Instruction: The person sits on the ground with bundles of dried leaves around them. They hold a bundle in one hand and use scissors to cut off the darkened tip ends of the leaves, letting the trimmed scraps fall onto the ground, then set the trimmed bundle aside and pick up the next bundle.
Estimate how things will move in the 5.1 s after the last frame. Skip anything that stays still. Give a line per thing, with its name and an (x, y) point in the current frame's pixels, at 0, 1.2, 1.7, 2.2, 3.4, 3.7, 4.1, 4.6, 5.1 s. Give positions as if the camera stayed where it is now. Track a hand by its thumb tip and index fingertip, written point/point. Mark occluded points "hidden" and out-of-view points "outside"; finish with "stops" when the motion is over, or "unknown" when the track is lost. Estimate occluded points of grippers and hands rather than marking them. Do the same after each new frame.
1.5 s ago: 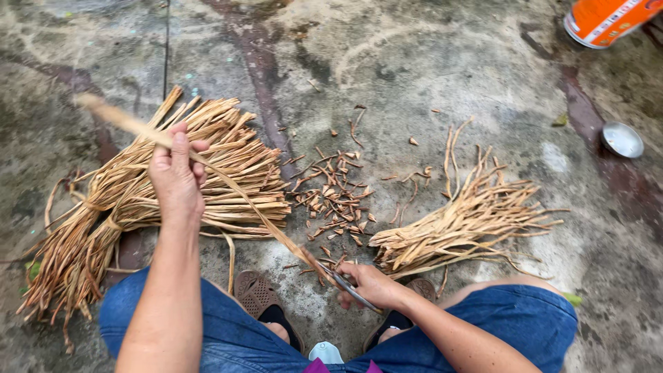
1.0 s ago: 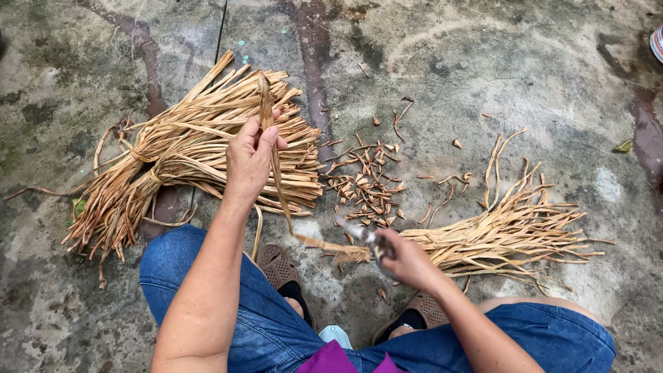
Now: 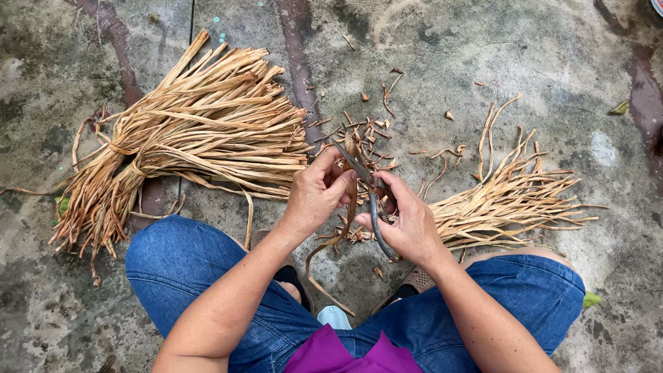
metal scissors: (371, 192) (412, 170) (614, 188) (467, 215) (401, 206) (365, 211) (351, 206) (352, 174) (363, 125)
single dried leaf strand: (347, 223) (375, 186) (577, 177) hidden hidden hidden hidden hidden hidden
large bundle of dried leaves: (176, 112) (176, 112) (176, 112) (176, 112) (176, 112) (176, 112) (84, 73) outside (207, 37)
left hand: (355, 175)/(353, 157) (392, 218)/(405, 205) (381, 190)/(393, 178) (341, 151)/(346, 144) (89, 142)/(86, 142) (98, 136)/(66, 121) (118, 148)/(89, 141) (43, 96)/(30, 89) (159, 136)/(157, 127)
right hand: (357, 222)/(377, 174) (391, 185)/(390, 174) (568, 169)/(598, 169) (447, 210)/(461, 210) (387, 213)/(402, 206) (354, 217)/(366, 205) (344, 218)/(354, 203) (343, 188)/(348, 171) (322, 202)/(348, 120)

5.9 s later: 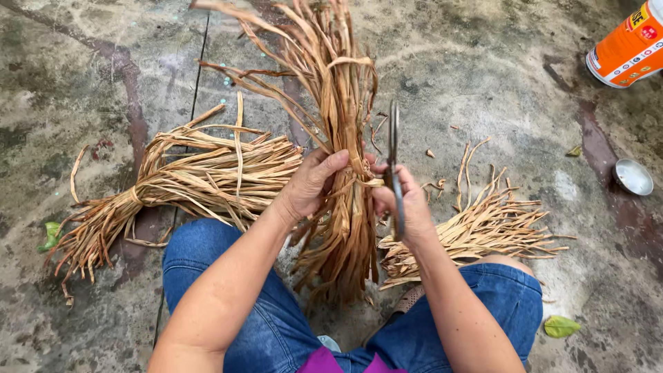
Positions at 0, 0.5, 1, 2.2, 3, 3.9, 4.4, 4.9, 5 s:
metal scissors: (394, 171) (405, 168) (447, 150) (476, 156) (411, 172) (397, 174) (373, 179) (378, 181) (368, 179)
large bundle of dried leaves: (344, 161) (354, 159) (346, 167) (333, 163) (325, 154) (322, 152) (330, 155) (328, 154) (325, 153)
small bunch of dried leaf strands: (357, 176) (360, 192) (391, 176) (375, 176) (350, 183) (346, 182) (348, 189) stops
left hand: (340, 154)/(360, 148) (368, 166)/(369, 152) (366, 168)/(364, 159) (351, 162)/(349, 156) (349, 153)/(343, 144) (345, 150)/(341, 144) (358, 158)/(347, 148) (355, 151)/(341, 142) (350, 148)/(337, 140)
right hand: (373, 185)/(381, 167) (370, 178)/(399, 153) (400, 173)/(419, 148) (418, 175)/(431, 150) (383, 183)/(398, 169) (366, 185)/(381, 170) (353, 191)/(367, 177) (357, 193)/(374, 180) (352, 199)/(365, 180)

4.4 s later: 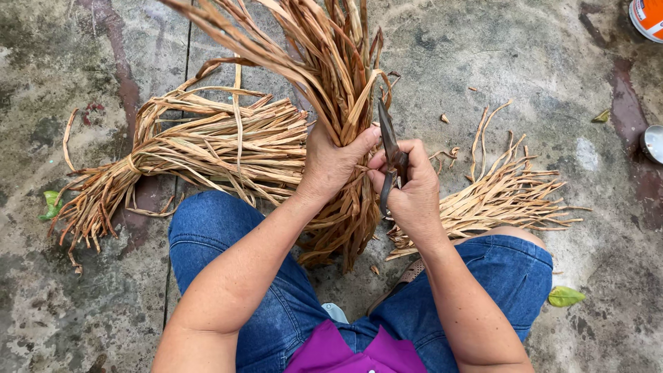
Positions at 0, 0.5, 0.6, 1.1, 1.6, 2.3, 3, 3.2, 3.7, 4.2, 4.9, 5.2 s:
metal scissors: (392, 157) (398, 160) (386, 158) (390, 147) (387, 149) (411, 168) (526, 215) (455, 250) (361, 246) (390, 210) (438, 186) (430, 180)
large bundle of dried leaves: (340, 124) (337, 124) (333, 122) (342, 124) (346, 124) (272, 113) (312, 90) (296, 107) (265, 138) (308, 151) stops
small bunch of dried leaf strands: (363, 169) (366, 165) (361, 168) (366, 166) (367, 169) (374, 171) (490, 270) (427, 253) (388, 293) (381, 247) (393, 202) (413, 208)
left hand: (375, 133)/(362, 120) (372, 124)/(355, 112) (366, 121)/(350, 110) (375, 129)/(355, 111) (379, 128)/(358, 114) (270, 74)/(251, 66) (272, 31)/(264, 39) unknown
right hand: (368, 171)/(384, 155) (372, 173)/(393, 158) (366, 180)/(382, 158) (382, 171)/(395, 149) (375, 176)/(385, 151) (393, 190)/(411, 150) (503, 250)/(503, 215) (451, 272)/(434, 243) (370, 274)/(359, 252) (380, 212)/(382, 195) (423, 208)/(418, 189) (411, 195)/(408, 183)

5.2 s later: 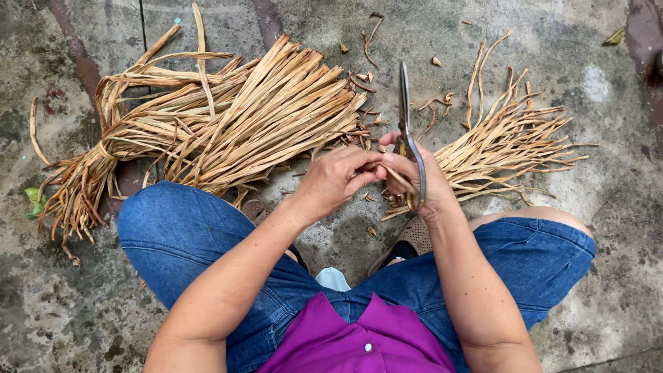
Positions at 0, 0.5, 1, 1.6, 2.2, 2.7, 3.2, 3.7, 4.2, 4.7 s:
metal scissors: (406, 135) (400, 155) (399, 145) (317, 215) (311, 217) (300, 200) (334, 169) (382, 156) (425, 123) (431, 114)
small bunch of dried leaf strands: (388, 169) (346, 111) (326, 110) (222, 103) (198, 110) (198, 120) (181, 122) (146, 64) (279, 110) (286, 114)
left hand: (379, 179)/(382, 156) (335, 128)/(341, 127) (324, 118)/(332, 121) (197, 80)/(219, 73) (166, 88)/(184, 81) (163, 93)/(177, 92) (142, 93)/(160, 94) (176, 71)/(179, 74) (296, 113)/(294, 112) (297, 112)/(294, 111)
right hand: (385, 154)/(383, 140) (380, 179)/(386, 139) (383, 161)/(381, 147) (320, 223)/(303, 223) (307, 224)/(300, 223) (305, 207)/(288, 212) (327, 178)/(322, 178) (372, 158)/(364, 158) (414, 134)/(405, 130) (419, 126)/(412, 122)

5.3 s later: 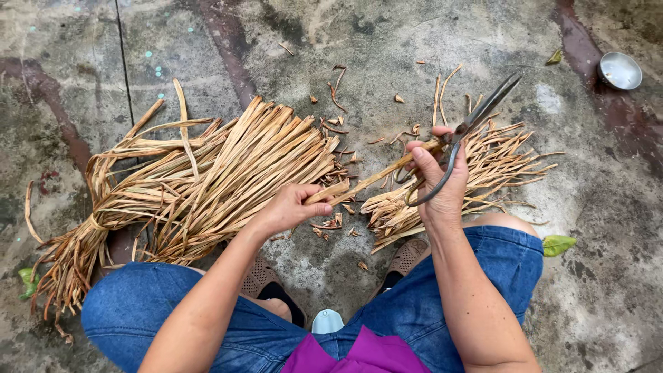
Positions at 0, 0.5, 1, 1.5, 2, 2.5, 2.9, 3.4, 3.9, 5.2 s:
metal scissors: (460, 133) (376, 172) (342, 191) (349, 183) (374, 160) (378, 158) (378, 156) (393, 164) (449, 148) (483, 159)
small bunch of dried leaf strands: (342, 192) (320, 188) (309, 183) (315, 178) (258, 140) (283, 145) (285, 147) (302, 140) (340, 203) (361, 227)
left hand: (334, 208)/(335, 203) (327, 185)/(333, 177) (323, 181)/(326, 172) (327, 185)/(331, 179) (267, 142)/(265, 153) (291, 153)/(282, 144) (297, 155)/(291, 151) (311, 148)/(311, 146) (338, 205)/(346, 199) (380, 230)/(376, 221)
right hand: (416, 150)/(436, 130) (348, 192)/(361, 159) (320, 210)/(338, 172) (331, 193)/(338, 181) (358, 170)/(355, 169) (364, 169)/(366, 162) (363, 168)/(365, 158) (373, 176)/(382, 160) (407, 176)/(426, 147) (454, 175)/(464, 157)

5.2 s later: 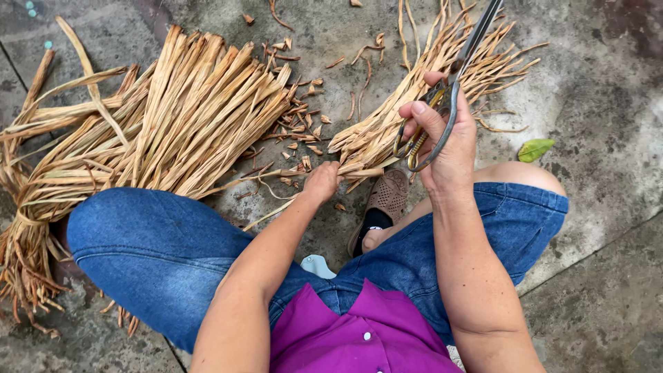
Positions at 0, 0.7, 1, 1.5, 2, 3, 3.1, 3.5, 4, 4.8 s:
metal scissors: (454, 75) (368, 93) (305, 131) (276, 151) (275, 144) (280, 148) (277, 150) (269, 160) (275, 149) (317, 111)
small bunch of dried leaf strands: (326, 174) (302, 158) (251, 145) (225, 143) (227, 144) (224, 147) (223, 148) (220, 150) (229, 147) outside
left hand: (348, 174)/(342, 164) (313, 163)/(320, 151) (265, 147)/(268, 138) (247, 139)/(238, 129) (245, 144)/(236, 125) (240, 149)/(244, 135) (240, 147)/(240, 137) (248, 148)/(229, 141) (259, 151)/(240, 135) outside
right hand: (419, 103)/(430, 76) (331, 131)/(351, 88) (278, 159)/(291, 105) (263, 187)/(274, 129) (264, 181)/(266, 138) (265, 184)/(269, 143) (263, 186)/(266, 142) (251, 195)/(262, 138) (260, 188)/(270, 145) (298, 132)/(299, 123)

